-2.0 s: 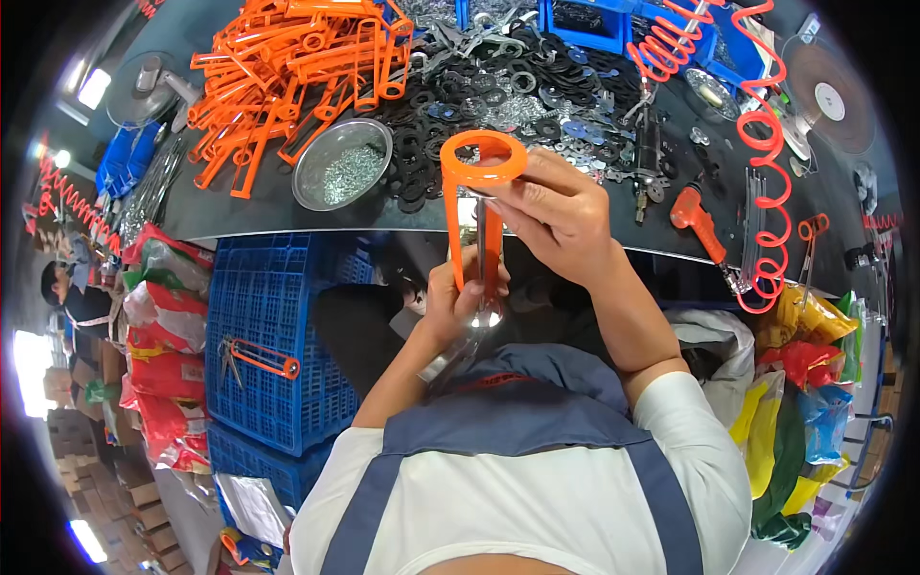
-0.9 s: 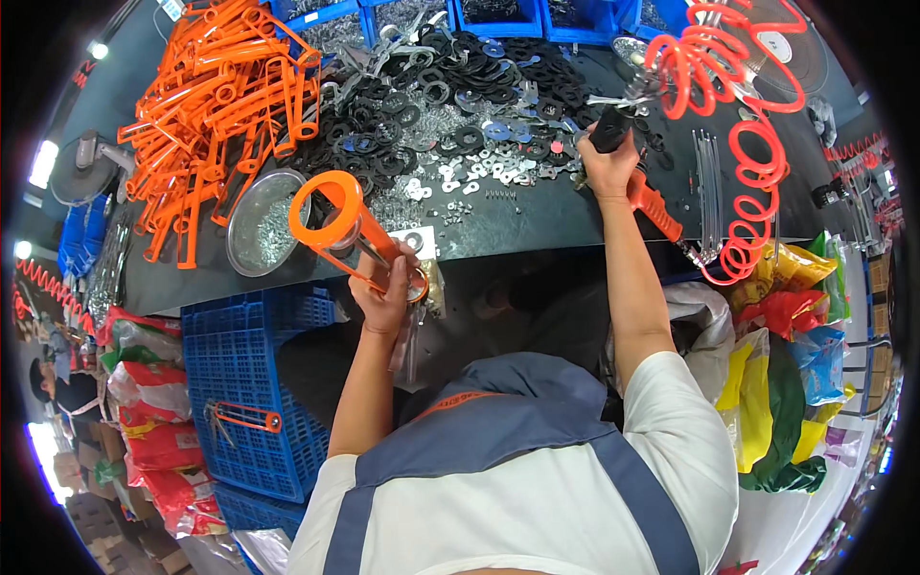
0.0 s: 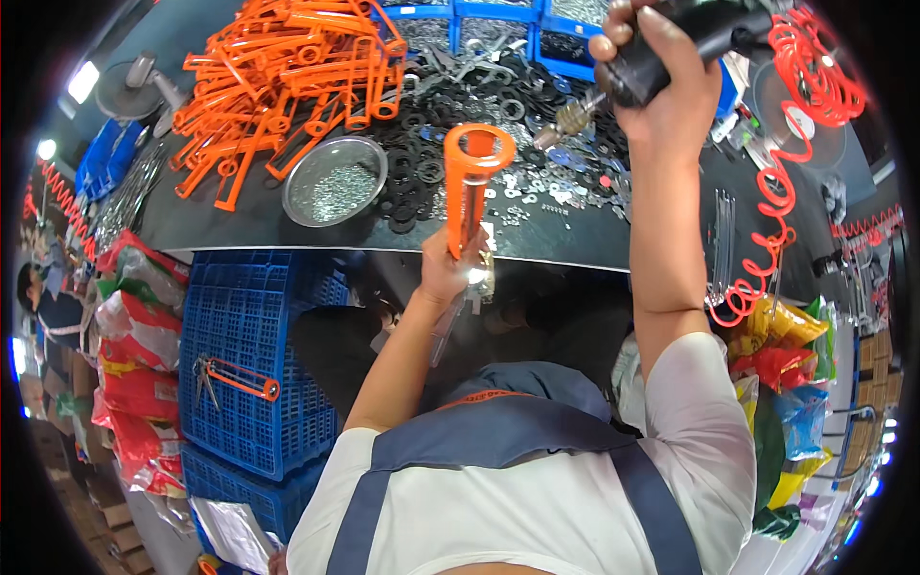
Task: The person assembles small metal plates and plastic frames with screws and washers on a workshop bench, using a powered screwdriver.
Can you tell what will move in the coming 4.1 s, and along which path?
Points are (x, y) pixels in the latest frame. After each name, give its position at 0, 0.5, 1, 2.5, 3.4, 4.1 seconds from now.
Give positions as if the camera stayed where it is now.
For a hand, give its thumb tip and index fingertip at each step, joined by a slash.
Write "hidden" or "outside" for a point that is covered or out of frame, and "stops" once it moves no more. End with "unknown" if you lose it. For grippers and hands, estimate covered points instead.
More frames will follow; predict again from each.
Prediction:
orange caulking gun with metal handle: (467, 204) (478, 196) (475, 200) (438, 234) (458, 183) (439, 225)
black pneumatic driver: (668, 55) (506, 28) (490, 45) (661, 176) (609, 189) (644, 172)
left hand: (481, 235)/(481, 231) (483, 233)/(484, 229) (482, 232)/(483, 225) (561, 226)/(568, 228) (473, 218)/(403, 179) (464, 236)/(460, 210)
right hand: (646, 20)/(639, 3) (456, 33)/(468, 18) (450, 30)/(455, 29) (658, 159)/(658, 148) (584, 179)/(597, 168) (619, 161)/(633, 155)

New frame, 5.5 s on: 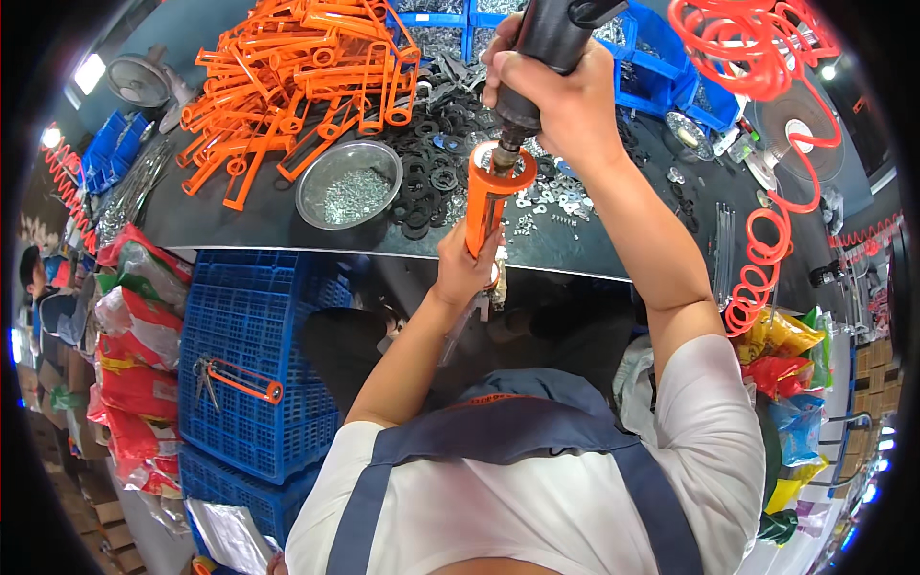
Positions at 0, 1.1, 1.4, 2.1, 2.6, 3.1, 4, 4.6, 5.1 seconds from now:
orange caulking gun with metal handle: (484, 213) (367, 266) (356, 261) (229, 370) (209, 385) (217, 393) stops
black pneumatic driver: (543, 50) (647, 196) stops
silver metal trigger handle: hidden hidden hidden hidden (480, 61) (491, 330) (492, 335) (457, 314) (457, 322)
small metal plate: hidden hidden hidden hidden hidden hidden hidden (482, 283) (460, 295)
left hand: (496, 234)/(496, 223) (359, 249)/(391, 238) (318, 236)/(347, 230) (214, 380)/(210, 365) (248, 396)/(232, 371) (453, 352)/(439, 273) (516, 333)/(498, 279) (455, 309)/(446, 281) (455, 314)/(445, 293)
right hand: (491, 61)/(501, 49) (614, 196)/(641, 180) (460, 308)/(459, 240) (482, 161)/(476, 159) (479, 67)/(481, 74) (532, 286)/(550, 289) (556, 202)/(554, 194) (492, 287)/(495, 276) (471, 311)/(474, 303)

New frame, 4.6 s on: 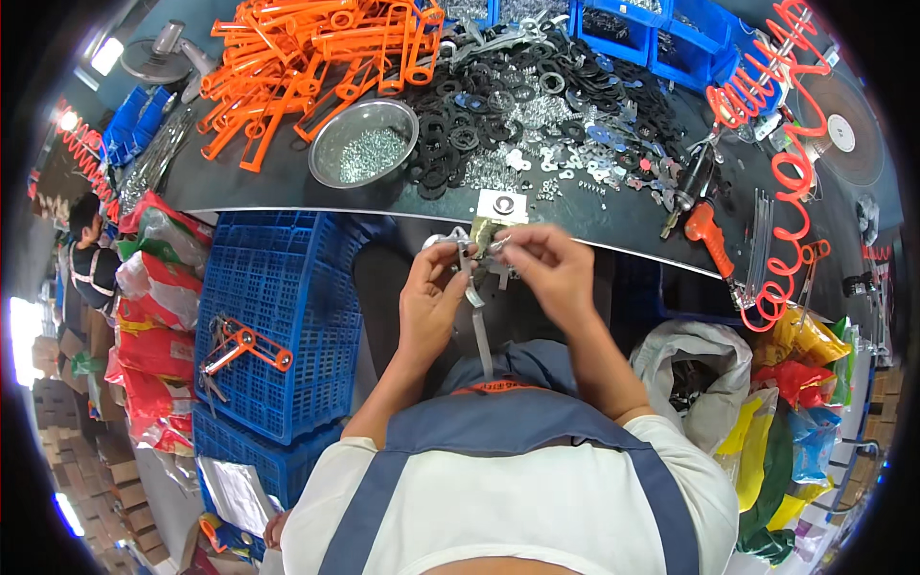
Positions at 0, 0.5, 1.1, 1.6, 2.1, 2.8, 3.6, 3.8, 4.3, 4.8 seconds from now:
silver metal trigger handle: (469, 280) (467, 289) (451, 276) (453, 315) (471, 305) (487, 320) (445, 303) (423, 307) (426, 283) (402, 264)
thin steel rod: hidden hidden hidden hidden hidden hidden hidden (736, 261) (475, 253) (470, 277)
small metal plate: (496, 249) (472, 260) (456, 261) hidden hidden hidden hidden hidden hidden hidden
flat metal plate with holes: hidden hidden hidden (558, 153) (479, 264) (497, 270) (452, 259) (425, 263) (424, 246) hidden
left hand: (467, 275)/(458, 245) (465, 280)/(456, 257) (454, 274)/(447, 260) (442, 272)/(445, 266) (466, 259)/(464, 254) (489, 283)/(488, 270) (447, 281)/(443, 249) (428, 285)/(418, 251) (429, 264)/(413, 235) (440, 276)/(431, 233)
right hand: (507, 253)/(510, 242) (484, 278)/(486, 269) (470, 284)/(466, 267) (564, 166)/(561, 158) (497, 282)/(490, 265) (505, 308)/(499, 281) (752, 269)/(757, 268) (726, 288)/(723, 294) (551, 296)/(526, 264) (525, 314)/(501, 290)

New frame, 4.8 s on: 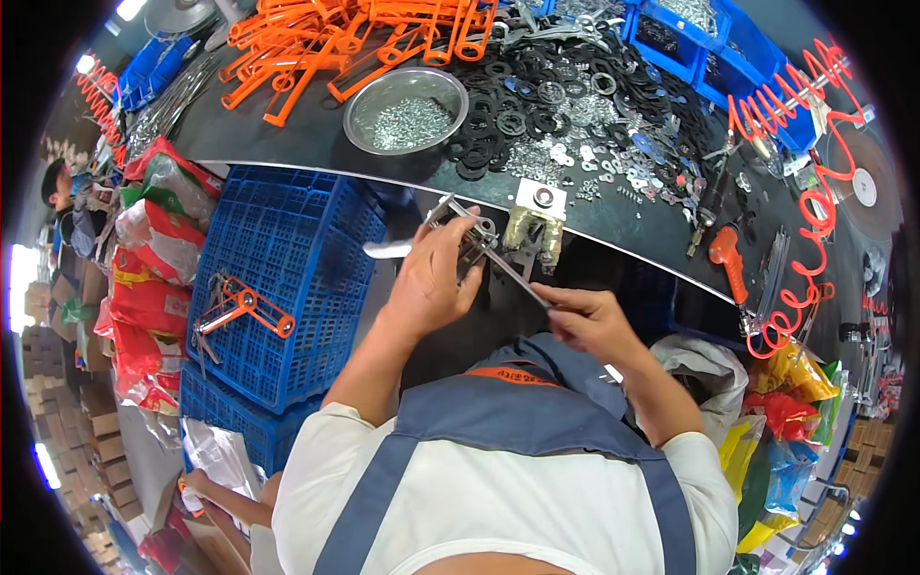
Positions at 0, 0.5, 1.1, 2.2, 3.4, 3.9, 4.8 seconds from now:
silver metal trigger handle: (438, 244) (501, 264) (485, 265) (505, 269) (513, 299) (508, 309) (522, 278)
thin steel rod: (506, 267) (523, 286) (544, 311) (559, 316) (548, 323) (544, 327) hidden
left hand: (474, 261)/(476, 217) (472, 297)/(485, 239) (505, 266)/(524, 249) (541, 279)/(545, 269) (542, 307)/(539, 307) (535, 310)/(558, 268) (539, 260)/(543, 231)
right hand: (554, 311)/(534, 284) (536, 280)/(553, 271) (597, 208)/(594, 195) (566, 268)/(569, 257) (547, 257)/(546, 236) (570, 269)/(548, 264) (603, 208)/(606, 201)

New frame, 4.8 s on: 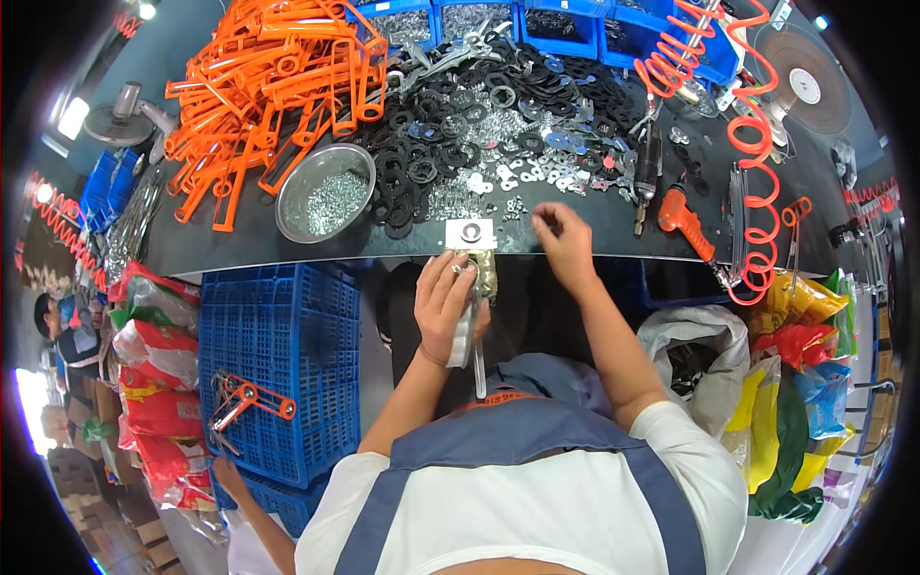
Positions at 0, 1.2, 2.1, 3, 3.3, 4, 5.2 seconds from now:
orange caulking gun frame: hidden hidden hidden (353, 77) (274, 129) (286, 147) (447, 204)
left hand: (478, 295)/(471, 268) (456, 293)/(455, 278) (468, 290)/(467, 284) (377, 122)/(364, 119) (279, 176)/(277, 174) (268, 200)/(258, 202) (479, 283)/(466, 241)
right hand: (534, 220)/(536, 212) (493, 290)/(481, 278) (494, 289)/(486, 276) (550, 221)/(548, 214) (543, 216)/(543, 211) (541, 214)/(540, 210) (507, 226)/(522, 185)

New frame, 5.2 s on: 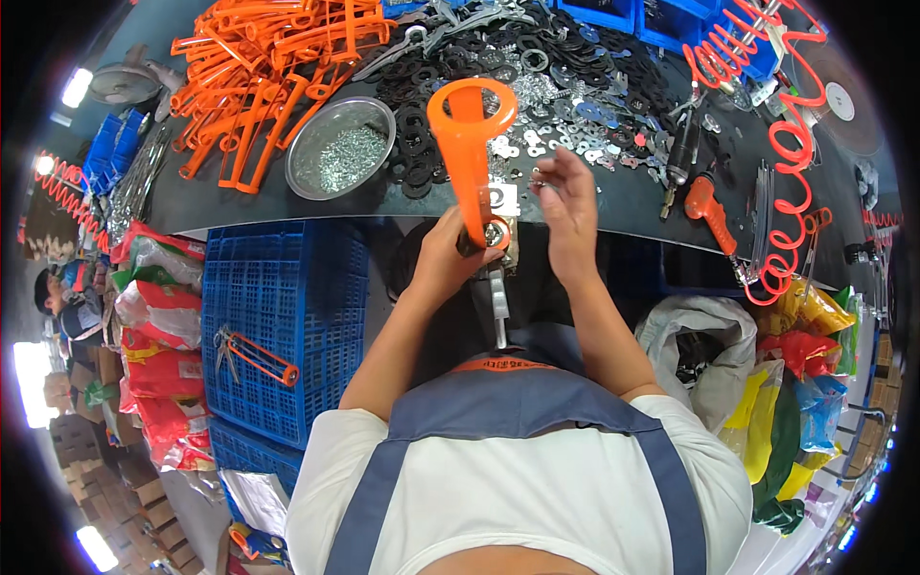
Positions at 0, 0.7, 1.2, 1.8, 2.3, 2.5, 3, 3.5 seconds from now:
orange caulking gun frame: (470, 165) (460, 182) (470, 163) (474, 168) (451, 158) stops
orange pneumatic screwdriver: (707, 210) (707, 210) (707, 210) (707, 210) (707, 210) (707, 210) (700, 196) (741, 233)
round metal disc: hidden (585, 109) (494, 228) (497, 235) stops
left hand: (498, 249)/(487, 205) (488, 256)/(469, 212) (496, 255)/(468, 215) (493, 259)/(486, 218) (361, 153)/(358, 142) (373, 157)/(371, 144) (331, 117)/(333, 123) (313, 122)/(321, 118)
right hand: (533, 193)/(551, 152) (586, 112)/(595, 108) (500, 219)/(506, 231) (497, 230)/(513, 227) (509, 225)/(516, 221) (558, 233)/(560, 225) (702, 205)/(710, 187) (735, 237)/(718, 217)

